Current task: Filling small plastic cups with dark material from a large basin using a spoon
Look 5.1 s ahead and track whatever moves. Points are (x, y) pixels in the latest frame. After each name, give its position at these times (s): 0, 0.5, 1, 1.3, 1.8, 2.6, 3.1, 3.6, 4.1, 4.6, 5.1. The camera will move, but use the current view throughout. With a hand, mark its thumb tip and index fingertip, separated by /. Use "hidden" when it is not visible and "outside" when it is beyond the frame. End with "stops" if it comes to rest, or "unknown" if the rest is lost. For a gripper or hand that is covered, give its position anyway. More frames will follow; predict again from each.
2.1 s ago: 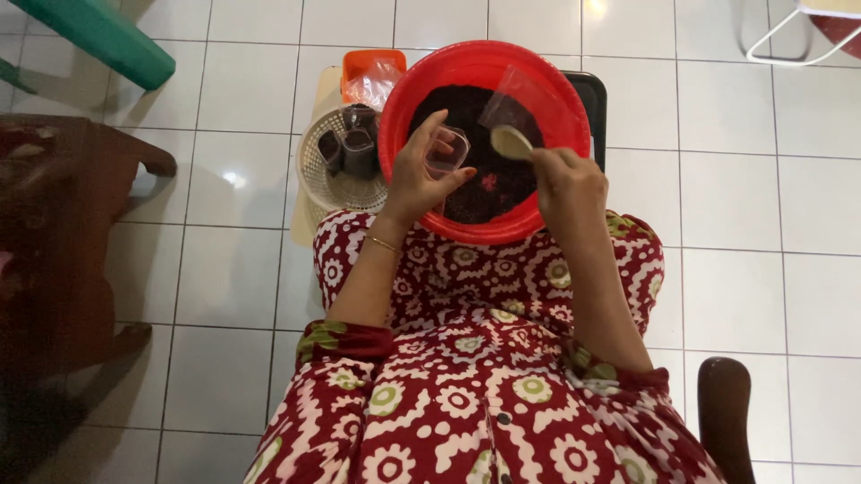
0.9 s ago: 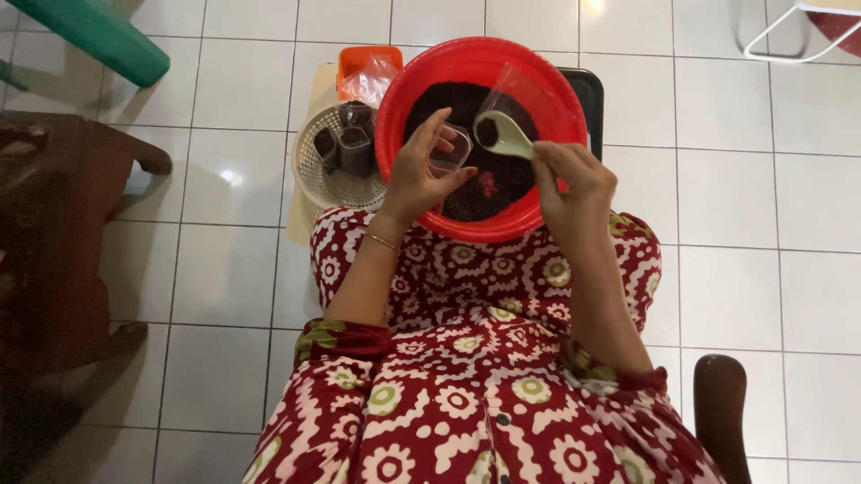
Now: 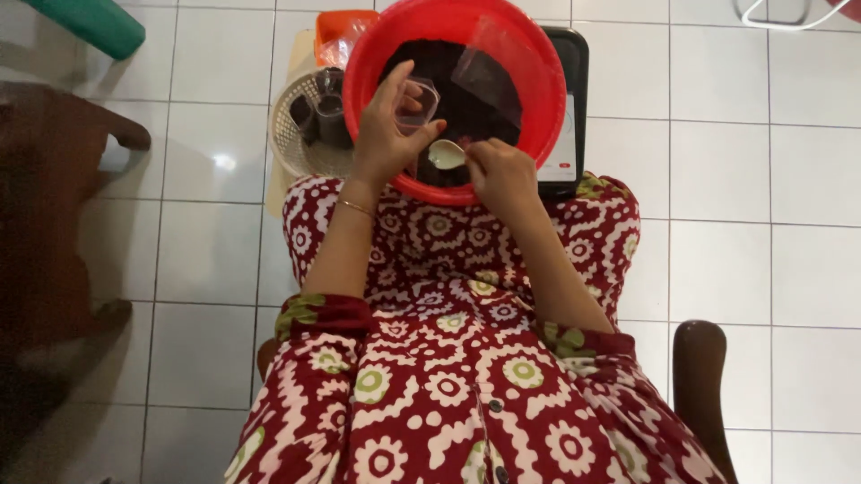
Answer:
pale green plastic spoon: (455, 155) (444, 151) (445, 151) (454, 156) (493, 87) (449, 104) (466, 58) (454, 67) (464, 52) (455, 66) (472, 52)
small clear plastic cup: (414, 105) (406, 103) (411, 101) (412, 96) (427, 98) (409, 81) (422, 90) (425, 94) (419, 92) stops
left hand: (442, 124)/(413, 65) (433, 116)/(403, 63) (436, 118)/(409, 63) (437, 112)/(407, 53) (450, 128)/(427, 55) (439, 104)/(403, 38) (449, 117)/(419, 48) (452, 129)/(425, 55) (448, 118)/(413, 54) (446, 113)/(409, 44) (445, 112)/(409, 48)
right hand: (470, 158)/(467, 156) (457, 165)/(449, 150) (464, 156)/(452, 147) (472, 155)/(463, 150) (513, 107)/(507, 92) (464, 111)/(455, 98) (493, 86)/(481, 70) (472, 90)/(457, 82) (492, 81)/(480, 64) (470, 89)/(459, 82) (497, 81)/(492, 53)

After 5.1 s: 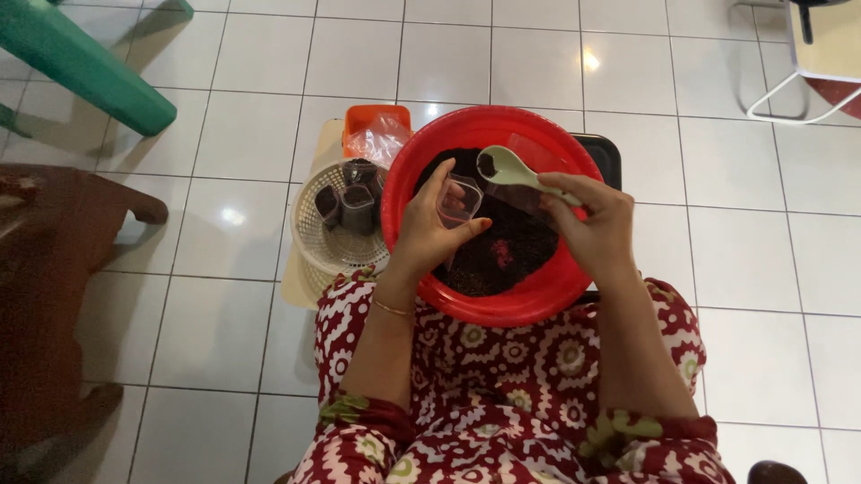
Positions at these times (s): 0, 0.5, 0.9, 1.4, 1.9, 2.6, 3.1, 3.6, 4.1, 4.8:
pale green plastic spoon: (517, 172) (497, 192) (514, 190) (508, 178) (497, 197) (514, 166) (494, 181) (514, 175) (487, 198) (519, 175)
right hand: (542, 199)/(538, 175) (518, 216)/(503, 203) (539, 206)/(530, 185) (530, 210)/(516, 194) (518, 213)/(512, 195) (534, 201)/(524, 185) (513, 201)/(501, 188) (538, 201)/(533, 183) (508, 215)/(493, 201) (549, 204)/(542, 186)

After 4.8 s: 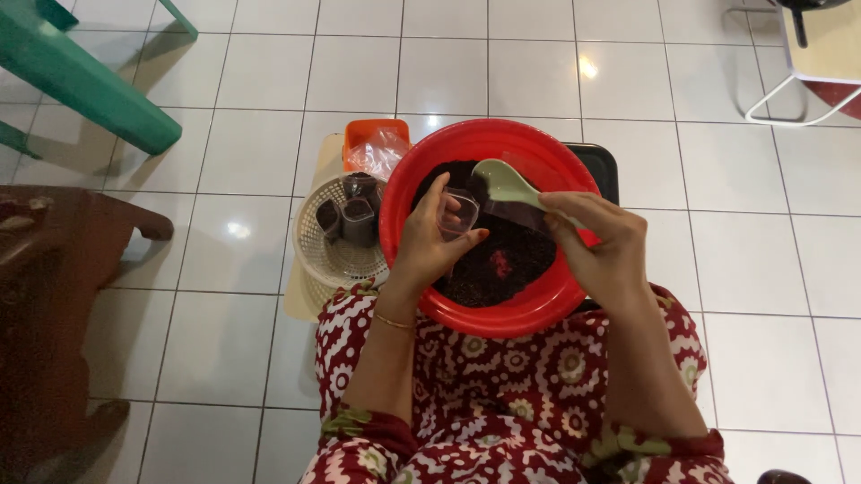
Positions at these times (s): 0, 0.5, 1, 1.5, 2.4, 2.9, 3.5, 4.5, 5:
pale green plastic spoon: (513, 188) (476, 220) (517, 189) (477, 215) (504, 192) (484, 221) (515, 190) (525, 189) (499, 209)
right hand: (543, 216)/(535, 199) (497, 233)/(483, 219) (541, 216)/(531, 200) (501, 234)/(484, 220) (523, 221)/(514, 206) (508, 229)/(498, 214) (541, 221)/(532, 206) (555, 215)/(542, 197) (518, 232)/(507, 216)

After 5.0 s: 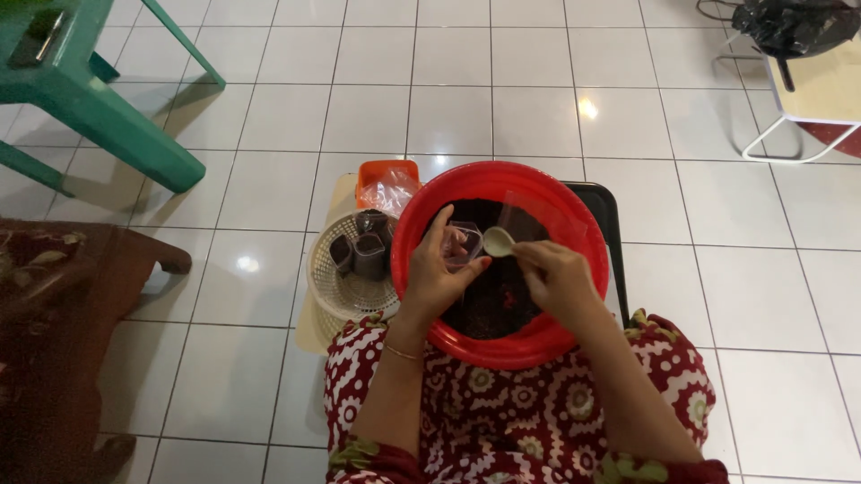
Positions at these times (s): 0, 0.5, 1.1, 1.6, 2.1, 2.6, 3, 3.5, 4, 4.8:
pale green plastic spoon: (506, 245) (511, 243) (516, 239) (498, 263) (524, 236) (503, 268) (494, 275) (522, 237) (492, 257) (521, 235)
right hand: (525, 267)/(514, 251) (539, 256)/(526, 240) (534, 263)/(521, 248) (521, 269)/(509, 254) (557, 264)/(546, 248) (522, 275)/(512, 263) (518, 277)/(504, 265) (553, 267)/(540, 251) (514, 272)/(498, 261) (551, 264)/(540, 247)

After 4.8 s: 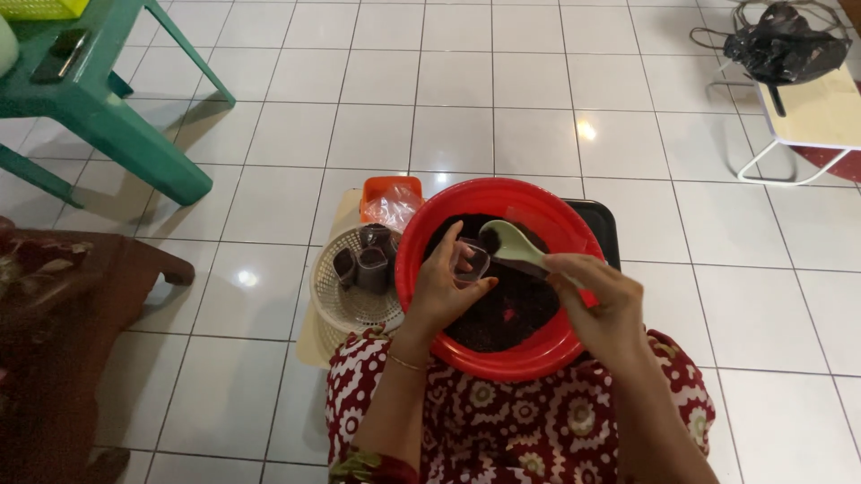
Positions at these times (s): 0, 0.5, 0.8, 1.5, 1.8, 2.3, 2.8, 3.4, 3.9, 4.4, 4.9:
pale green plastic spoon: (521, 249) (503, 281) (492, 295) (516, 250) (518, 268) (489, 276) (523, 241) (502, 285) (530, 263) (525, 251) (504, 320)
small clear plastic cup: (468, 262) (455, 253) (456, 253) (469, 263) (449, 253) (453, 256) (462, 261) (448, 255) (461, 259) stops
left hand: (493, 284)/(458, 223) (481, 266)/(443, 216) (482, 269)/(445, 217) (493, 284)/(458, 224) (479, 267)/(437, 217) (482, 271)/(442, 220) (490, 281)/(452, 224) (474, 269)/(436, 219) (485, 279)/(449, 222) stops
right hand: (550, 278)/(539, 261) (520, 292)/(508, 281) (510, 299)/(498, 286) (547, 281)/(533, 264) (535, 285)/(525, 273) (505, 286)/(496, 272) (550, 270)/(539, 254) (524, 304)/(509, 291) (563, 277)/(550, 256) (548, 283)/(534, 269) (526, 323)/(510, 312)

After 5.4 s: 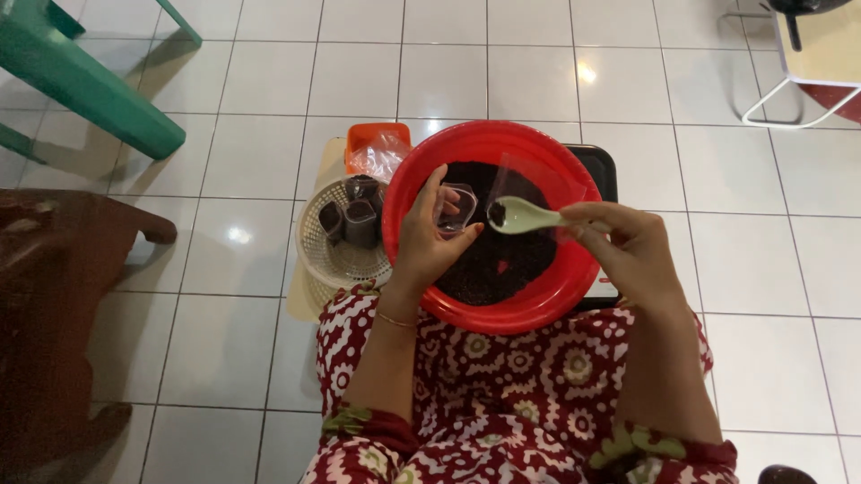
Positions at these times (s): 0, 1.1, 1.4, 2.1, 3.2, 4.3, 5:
pale green plastic spoon: (531, 216) (499, 253) (531, 210) (479, 232) (490, 218) (515, 204) (516, 226)
left hand: (480, 230)/(442, 169) (473, 219)/(427, 164) (482, 229)/(440, 167) (476, 218)/(425, 162) (470, 216)/(421, 161) (478, 225)/(430, 163) (477, 226)/(433, 166)
right hand: (565, 229)/(555, 212) (528, 259)/(516, 244) (567, 232)/(556, 214) (498, 243)/(486, 233) (506, 237)/(496, 228) (533, 234)/(520, 219) (551, 240)/(537, 222)

